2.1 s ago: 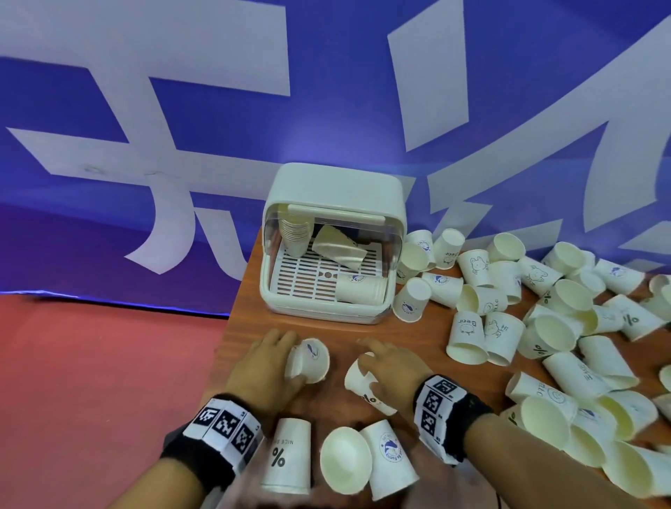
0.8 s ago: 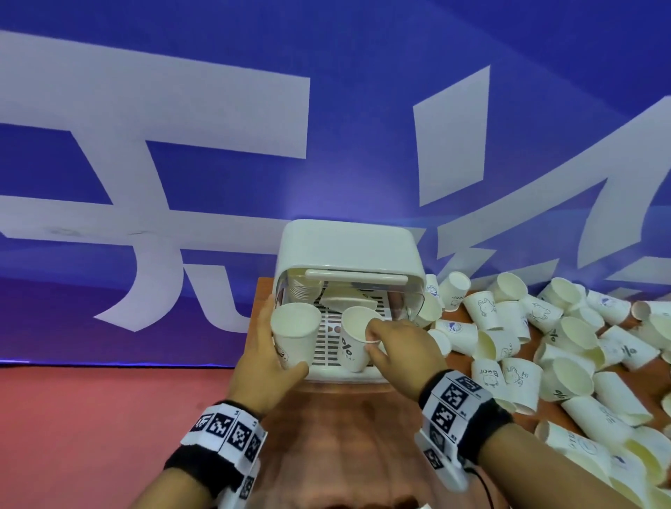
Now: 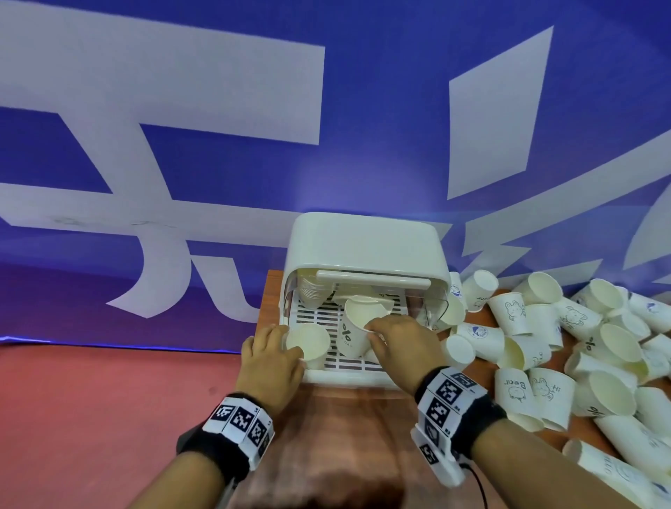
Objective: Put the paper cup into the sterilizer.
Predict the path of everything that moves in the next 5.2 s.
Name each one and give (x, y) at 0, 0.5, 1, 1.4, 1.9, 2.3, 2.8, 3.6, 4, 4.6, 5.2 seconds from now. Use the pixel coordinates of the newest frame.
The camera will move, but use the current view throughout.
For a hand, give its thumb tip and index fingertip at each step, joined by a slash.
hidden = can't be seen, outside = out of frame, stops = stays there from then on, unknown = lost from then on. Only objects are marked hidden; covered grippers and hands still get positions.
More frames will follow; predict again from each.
white paper cup with blue logo: (308, 344) (310, 347) (305, 358) hidden hidden hidden hidden hidden hidden hidden hidden
white paper cup with percent sign: (360, 325) (358, 321) (320, 328) (307, 346) (313, 351) (313, 351) (313, 351) (313, 351) (313, 351) (313, 351) hidden
white paper cup: outside outside outside outside outside outside outside (370, 417) (321, 360) (308, 327) (311, 343)
white paper cup with blue logo: outside outside outside outside outside outside outside (441, 439) (391, 389) (374, 344) (360, 345)
left hand: (296, 374)/(293, 373) (291, 390)/(288, 384) (295, 396)/(286, 360) (277, 397)/(270, 354) outside/(388, 490) outside outside/(420, 493) (371, 463)/(366, 450) (308, 378)/(311, 367) (301, 358)/(298, 361) (285, 389)/(304, 379)
right hand: (371, 331)/(367, 329) (366, 342)/(362, 340) (332, 359)/(328, 358) (319, 379)/(306, 351) (421, 450)/(407, 413) outside outside (476, 444)/(479, 430) (434, 382)/(422, 389) (386, 361)/(385, 353) (374, 362)/(370, 358)

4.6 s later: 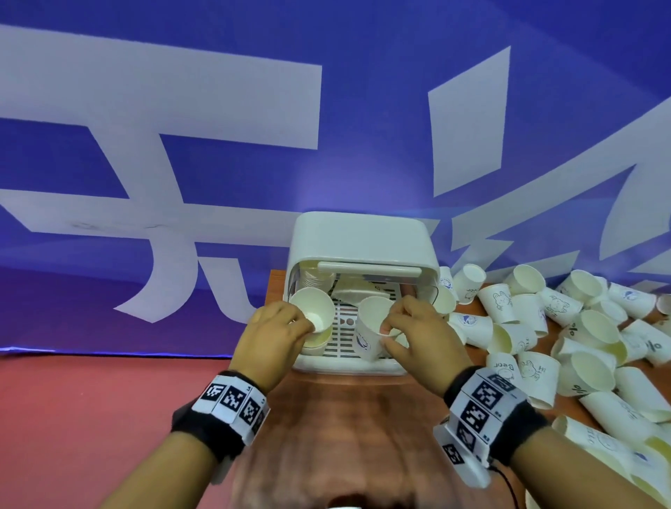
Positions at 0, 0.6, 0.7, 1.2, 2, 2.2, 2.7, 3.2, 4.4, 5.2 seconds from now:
white paper cup: (311, 313) (314, 331) (314, 331) (306, 340) hidden hidden hidden hidden hidden hidden
white paper cup with blue logo: (372, 327) (359, 329) (354, 324) (318, 311) (315, 329) (315, 329) (315, 329) (315, 329) (315, 329) hidden
white paper cup with percent sign: outside outside outside outside outside outside outside outside (412, 411) (317, 314)
white paper cup with blue logo: outside outside outside outside outside outside outside outside (474, 445) (394, 332)
left hand: (306, 339)/(303, 344) (291, 374)/(309, 363) (297, 359)/(313, 349) (283, 338)/(276, 299) (299, 457)/(328, 408) outside/(362, 501) outside outside/(485, 467) (404, 417)/(395, 413) (311, 343)/(315, 342)
right hand: (383, 339)/(382, 332) (372, 341)/(369, 338) (368, 338)/(365, 337) (329, 335)/(328, 337) (383, 373)/(372, 366) (426, 404)/(413, 397) (546, 497)/(531, 489) outside/(574, 501) (489, 440)/(471, 429) (404, 340)/(397, 332)

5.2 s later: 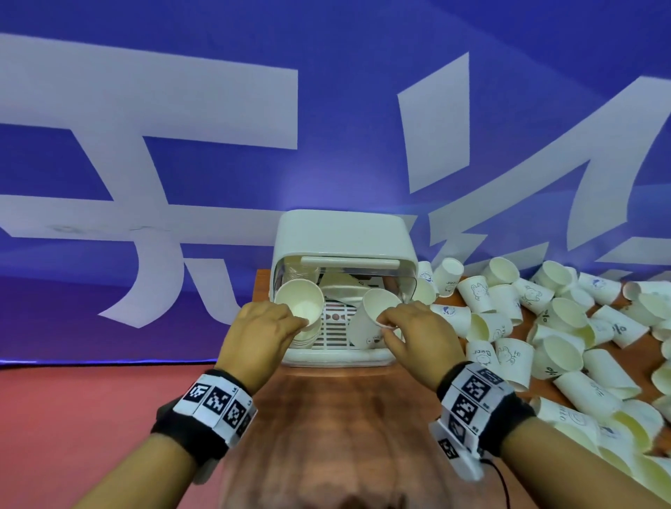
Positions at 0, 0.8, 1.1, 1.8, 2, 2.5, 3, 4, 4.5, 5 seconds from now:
white paper cup with percent sign: (300, 305) (299, 318) (298, 322) (292, 327) (292, 327) hidden hidden hidden hidden hidden
white paper cup with blue logo: (372, 318) (359, 313) (349, 310) (313, 297) (304, 305) (303, 317) stops
left hand: (295, 333)/(299, 332) (253, 371)/(284, 356) (263, 360)/(289, 350) (278, 318)/(278, 285) (279, 310)/(276, 278) (273, 319)/(272, 285) (281, 319)/(281, 283) (536, 406)/(528, 363) (593, 478)/(575, 411) (580, 470)/(567, 408)
right hand: (383, 326)/(377, 320) (371, 325)/(368, 321) (360, 325)/(358, 320) (326, 317)/(324, 318) (317, 324)/(318, 327) (325, 350)/(310, 346) (322, 340)/(302, 321) (562, 384)/(541, 355) (593, 440)/(573, 405) (582, 453)/(560, 395)

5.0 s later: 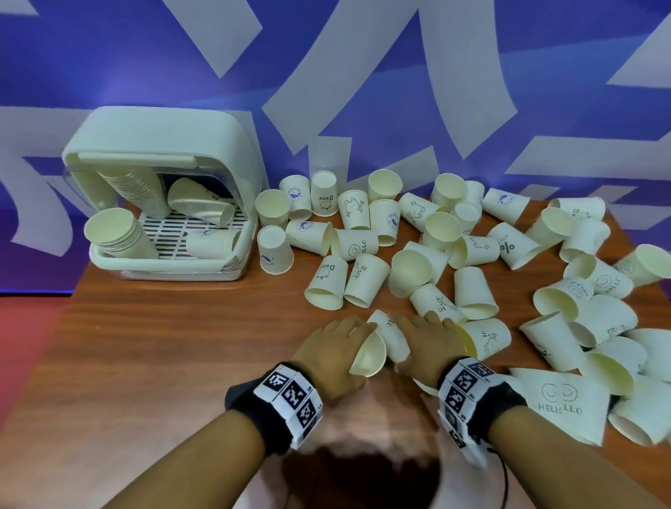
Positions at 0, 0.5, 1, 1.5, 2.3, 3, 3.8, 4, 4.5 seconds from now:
white paper cup with black print: (368, 354) (276, 305) (108, 237) (18, 199) (76, 212) (112, 226) (58, 220) hidden hidden
white paper cup with hello smiley: (389, 335) (351, 308) (243, 254) (163, 224) (155, 220) (132, 214) (77, 210) (90, 221) (103, 219)
left hand: (366, 375)/(376, 317) (289, 331)/(282, 264) (135, 260)/(125, 198) (42, 223)/(36, 167) (87, 233)/(91, 188) (115, 243)/(125, 200) (64, 232)/(55, 179) (68, 235)/(48, 174) (69, 225)/(62, 171)
right hand: (391, 363)/(391, 308) (351, 335)/(361, 291) (237, 278)/(253, 229) (139, 240)/(147, 194) (124, 230)/(141, 192) (104, 225)/(117, 185) (49, 222)/(63, 182) (62, 235)/(80, 193) (94, 233)/(94, 196)

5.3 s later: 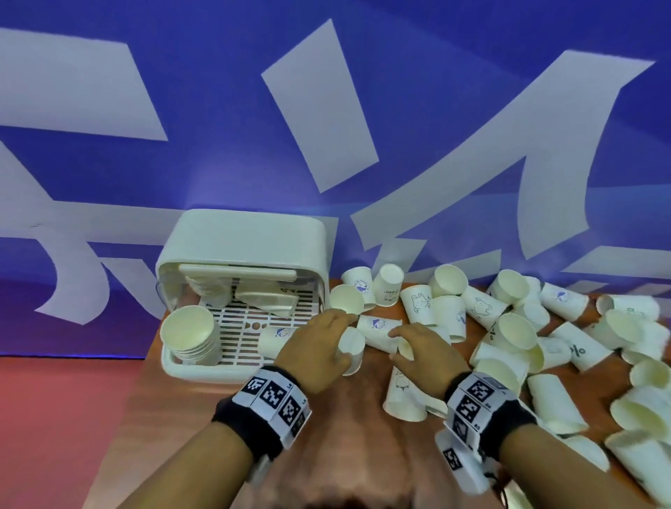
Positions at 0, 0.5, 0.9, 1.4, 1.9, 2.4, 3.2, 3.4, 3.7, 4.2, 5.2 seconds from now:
white paper cup with small lettering: (345, 301) (345, 301) (346, 298) (355, 281) (339, 335) (249, 349) (155, 309) (173, 317) (180, 328) (189, 329) hidden
white paper cup with blue logo: (379, 332) (379, 332) (381, 330) (387, 310) (379, 324) (313, 345) (259, 341) (259, 342) (259, 343) (239, 340) (183, 322)
left hand: (351, 352)/(356, 311) (373, 333)/(372, 309) (370, 328)/(364, 312) (361, 318)/(372, 311) (331, 320)/(342, 317) (229, 330)/(252, 310) (153, 339)/(153, 330) (165, 351)/(166, 346) (153, 373)/(162, 363) (164, 351)/(191, 339) (132, 313)/(131, 271)
right hand: (390, 352)/(387, 330) (398, 340)/(396, 319) (393, 337)/(386, 325) (400, 316)/(394, 303) (397, 319)/(380, 298) (327, 334)/(311, 326) (273, 334)/(263, 332) (273, 337)/(262, 334) (272, 337)/(262, 335) (250, 336)/(242, 332) (180, 349)/(186, 336)

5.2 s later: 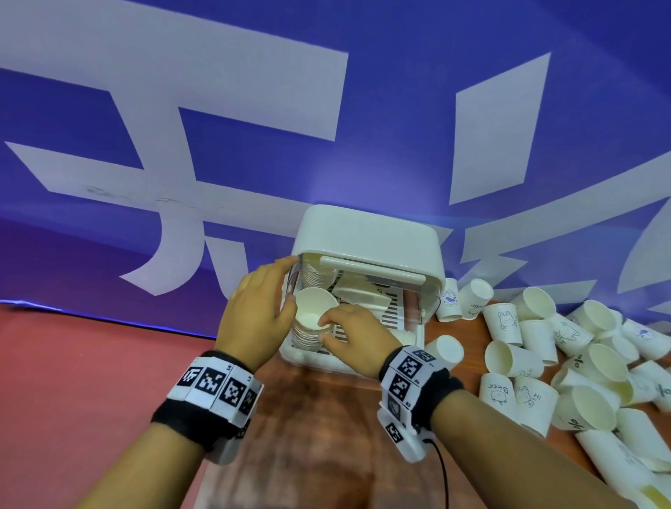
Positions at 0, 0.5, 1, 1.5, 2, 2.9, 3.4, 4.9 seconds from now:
white paper cup with blue logo: (445, 352) (445, 352) (445, 352) (452, 365) (441, 360) (446, 333) (380, 323) (314, 313)
white paper cup with bear drawing: (497, 395) (497, 395) (497, 395) (502, 406) (491, 405) (522, 349) (460, 343) (390, 332)
left hand: (291, 296)/(294, 258) (329, 312)/(337, 272) (444, 361)/(456, 327) (464, 370)/(478, 336) (451, 360)/(466, 335) (479, 368)/(441, 324) (402, 364)/(387, 295) (322, 337)/(308, 295)
right hand: (320, 335)/(319, 323) (352, 343)/(344, 318) (469, 380)/(457, 359) (530, 421)/(495, 392) (518, 422)/(479, 394) (532, 368)/(539, 323) (468, 363)/(474, 315) (386, 351)/(401, 301)

